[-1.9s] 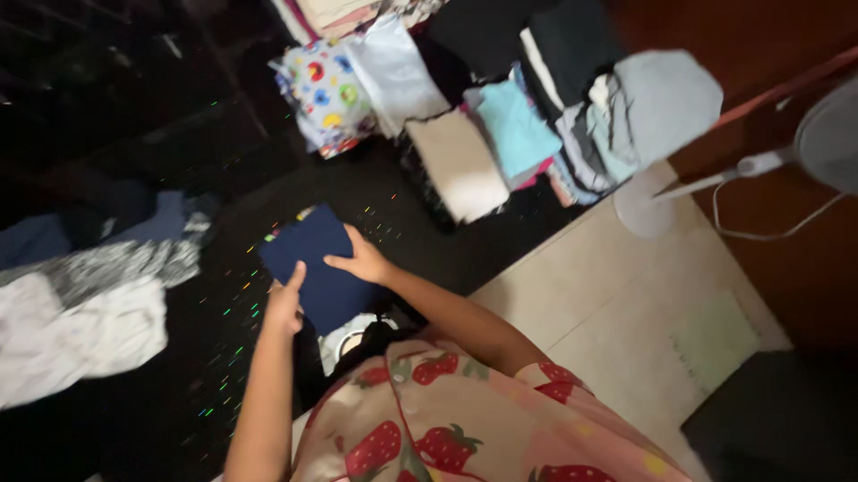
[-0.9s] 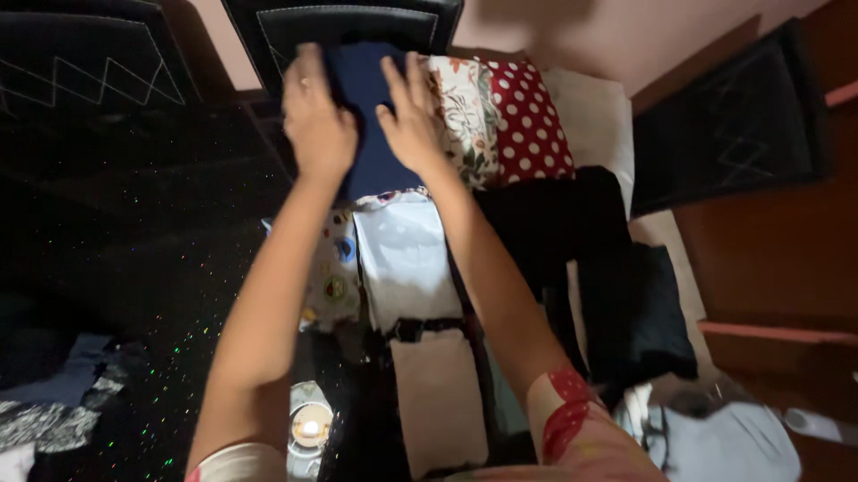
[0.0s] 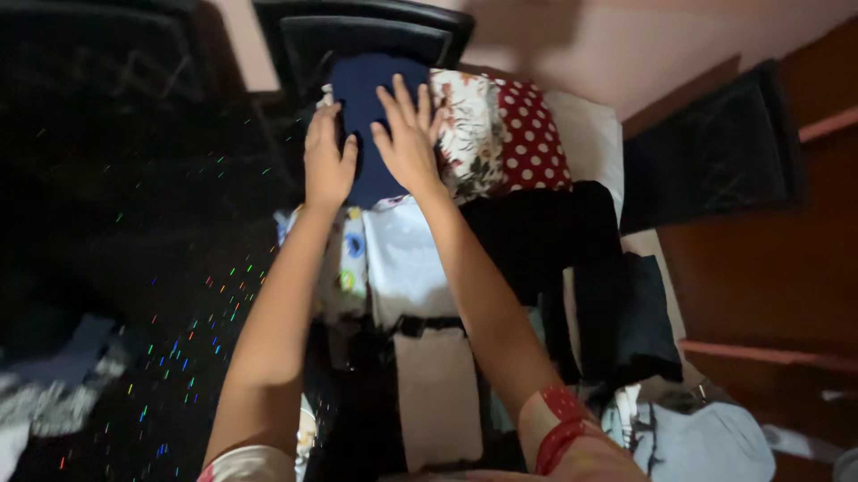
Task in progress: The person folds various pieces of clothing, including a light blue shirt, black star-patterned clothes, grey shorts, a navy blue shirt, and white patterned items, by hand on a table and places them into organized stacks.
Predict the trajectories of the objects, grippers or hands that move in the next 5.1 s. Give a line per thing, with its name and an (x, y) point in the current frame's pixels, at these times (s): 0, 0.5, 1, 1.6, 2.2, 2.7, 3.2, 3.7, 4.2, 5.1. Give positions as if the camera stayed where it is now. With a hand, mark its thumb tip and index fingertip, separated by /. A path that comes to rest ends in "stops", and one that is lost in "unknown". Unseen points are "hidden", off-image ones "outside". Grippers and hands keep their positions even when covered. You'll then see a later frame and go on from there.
folded navy blue shirt: (375, 127) (434, 103) stops
white patterned shorts: outside outside outside outside outside outside outside (346, 409) (318, 419) (264, 410)
left hand: (351, 138)/(337, 104) (128, 405)/(123, 390) (157, 444)/(136, 407) (85, 424)/outside outside outside/(85, 452) (293, 461)/(317, 457) (287, 445)/(292, 406) (285, 449)/(288, 411) (223, 446)/(175, 421)
right hand: (375, 128)/(381, 90) (193, 348)/(181, 340) (126, 362)/(101, 318) (82, 385)/(14, 377) (28, 414)/outside (146, 462)/(114, 455) outside (409, 411)/(394, 391) (418, 432)/(403, 409) (342, 384)/(357, 358)

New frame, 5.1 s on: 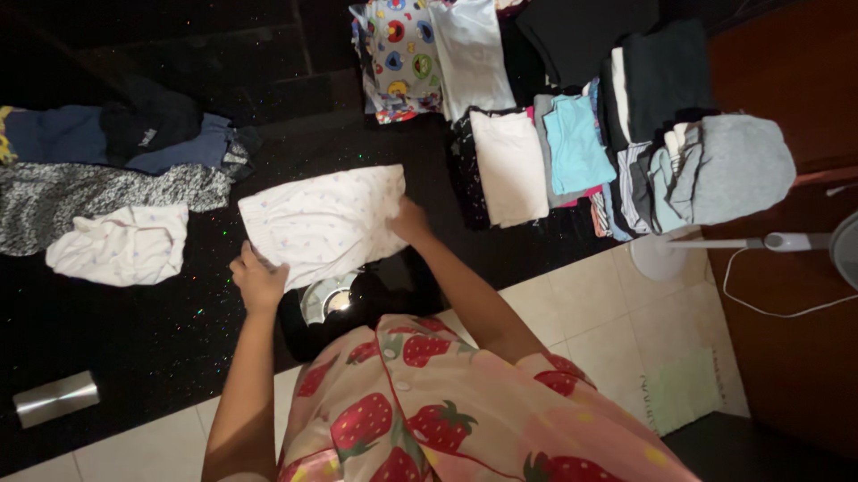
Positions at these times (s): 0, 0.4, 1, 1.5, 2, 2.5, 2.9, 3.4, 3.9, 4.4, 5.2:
white patterned shorts: (326, 221) (309, 228) (338, 229) (377, 210) (506, 57) outside outside outside stops
white patterned top: (121, 246) (121, 246) (121, 246) (121, 246) (121, 246) (121, 246) (121, 246) (121, 246) (121, 246) (156, 165) (303, 181)
left hand: (288, 269)/(245, 245) (273, 250)/(269, 248) (333, 260)/(301, 239) (366, 213)/(358, 188) (478, 74)/(474, 40) outside outside (340, 70)/(346, 65) (199, 234)/(197, 226) (210, 246)/(207, 237) (278, 177)/(283, 160)
right hand: (386, 217)/(397, 196) (313, 256)/(316, 209) (355, 250)/(370, 223) (401, 211)/(404, 192) (530, 76)/(535, 29) outside outside (406, 54)/(395, 44) (246, 208)/(230, 200) (214, 202)/(199, 165) (363, 146)/(340, 137)

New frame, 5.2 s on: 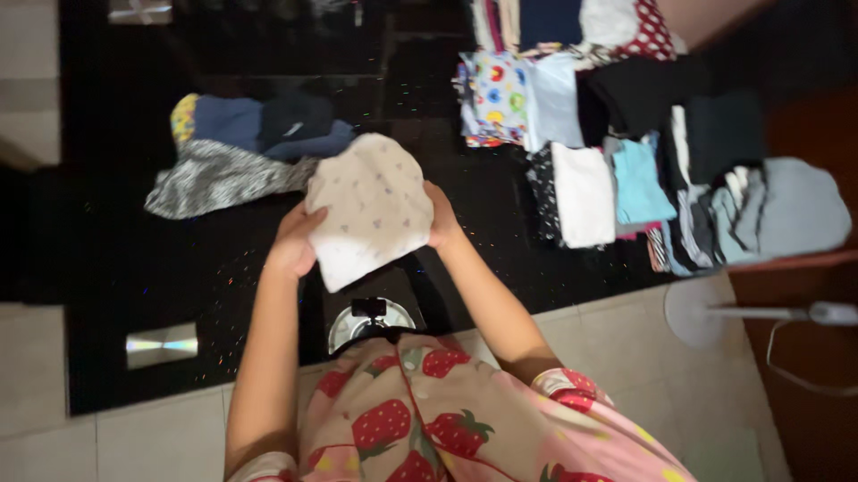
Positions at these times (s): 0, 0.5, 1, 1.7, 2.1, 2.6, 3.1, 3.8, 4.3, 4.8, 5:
white patterned top: (367, 212) (383, 236) (388, 220) (398, 226) (401, 239) (398, 243) (499, 267) (677, 355) (778, 308) (817, 257) (817, 243)
left hand: (327, 208)/(333, 193) (410, 211)/(408, 183) (322, 230)/(322, 219) (367, 284)/(369, 258) (368, 259)/(362, 251) (377, 245)/(371, 251) (469, 249)/(472, 251) (658, 306)/(650, 313) (765, 286)/(751, 281) (791, 221)/(778, 237) (797, 213)/(787, 228)
right hand: (411, 187)/(389, 177) (409, 211)/(396, 200) (407, 192)/(385, 192) (451, 247)/(455, 214) (431, 252)/(430, 211) (419, 239)/(430, 235) (505, 285)/(494, 263) (697, 357)/(666, 341) (792, 312)/(752, 294) (822, 256)/(822, 238) (819, 238)/(805, 228)

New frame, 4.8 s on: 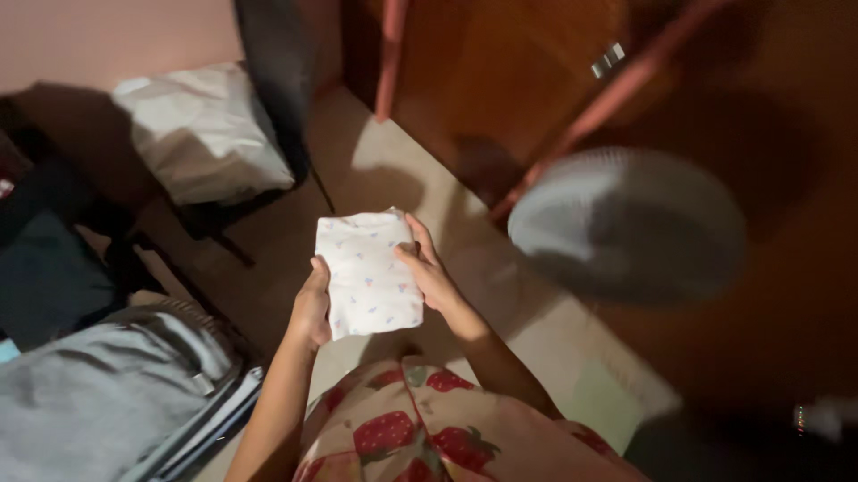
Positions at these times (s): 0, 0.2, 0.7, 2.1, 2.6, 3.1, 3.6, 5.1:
white patterned top: (369, 274) (374, 248) (283, 210) outside outside stops
left hand: (317, 257)/(351, 257) (320, 242)/(355, 240) (235, 228)/(260, 215) (12, 236)/outside outside (189, 430)/(149, 456) outside outside
right hand: (396, 250)/(405, 216) (402, 218)/(409, 198) (295, 169)/(284, 174) outside outside (63, 323)/(33, 353) outside outside

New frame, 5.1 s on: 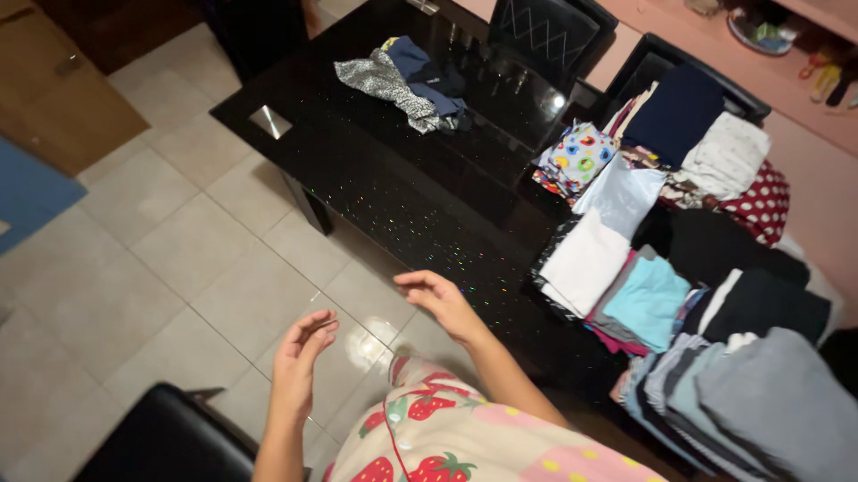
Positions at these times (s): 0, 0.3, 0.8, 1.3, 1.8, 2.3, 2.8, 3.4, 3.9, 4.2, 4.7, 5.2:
black-and-white speckled garment: (391, 91) (391, 91) (391, 91) (407, 110) (400, 158) (423, 143) (458, 113) (510, 124) (443, 167) (436, 173) (433, 185) (451, 171)
slate blue garment: (418, 70) (418, 70) (418, 70) (439, 54) (432, 88) outside stops
black garment with white logo: (442, 80) (442, 80) (442, 80) (471, 67) (459, 105) (439, 7) stops
left hand: (319, 330)/(324, 313) (280, 239)/(284, 225) (303, 152)/(312, 146) (354, 96)/(362, 93) (367, 154)/(373, 153) (411, 130)/(432, 106) (440, 58)/(454, 50) (457, 45)/(476, 32) (382, 138)/(389, 132) (387, 198)/(408, 183) (364, 184)/(375, 171) (415, 179)/(418, 166)
right hand: (411, 293)/(399, 280) (413, 222)/(404, 215) (354, 155)/(349, 142) (421, 125)/(443, 95) (413, 184)/(418, 169) (432, 138)/(436, 131) (525, 143)/(534, 123) (589, 163)/(592, 153) (465, 227)/(471, 217) (439, 220)/(447, 197) (423, 229)/(425, 223) (404, 188)/(409, 177)

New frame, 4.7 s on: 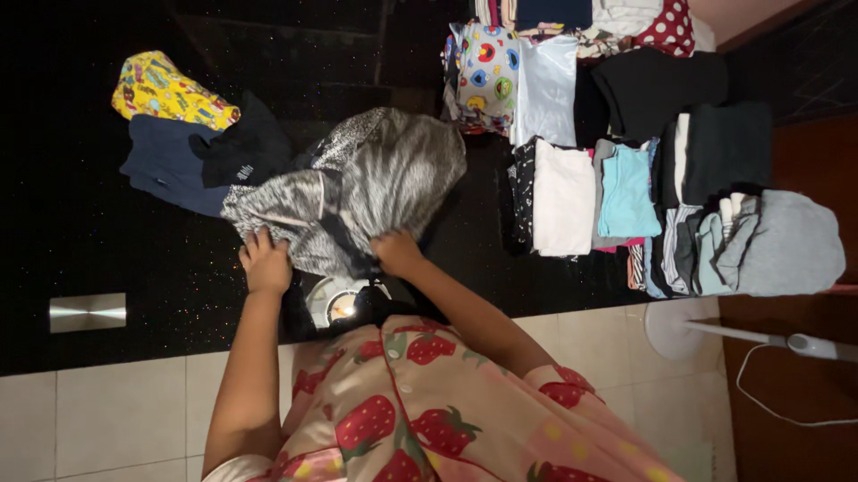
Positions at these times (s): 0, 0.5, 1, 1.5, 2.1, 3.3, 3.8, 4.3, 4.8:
black-and-white speckled garment: (349, 194) (368, 194) (354, 185) (359, 201) (347, 139) (314, 216) (326, 222) (327, 249) (318, 242)
left hand: (289, 264)/(286, 242) (358, 261)/(345, 241) (237, 192)/(242, 177) (258, 234)/(244, 214) (197, 129)/(186, 154) (211, 237)/(173, 252) (265, 250)/(205, 262) (249, 261)/(255, 258) (190, 241)/(188, 227)
right hand: (384, 257)/(380, 249) (347, 263)/(340, 246) (436, 209)/(426, 173) (468, 197)/(459, 178) (528, 112)/(529, 116) (377, 245)/(365, 227) (381, 228)/(381, 226) (351, 193)/(362, 166) (447, 161)/(420, 146)

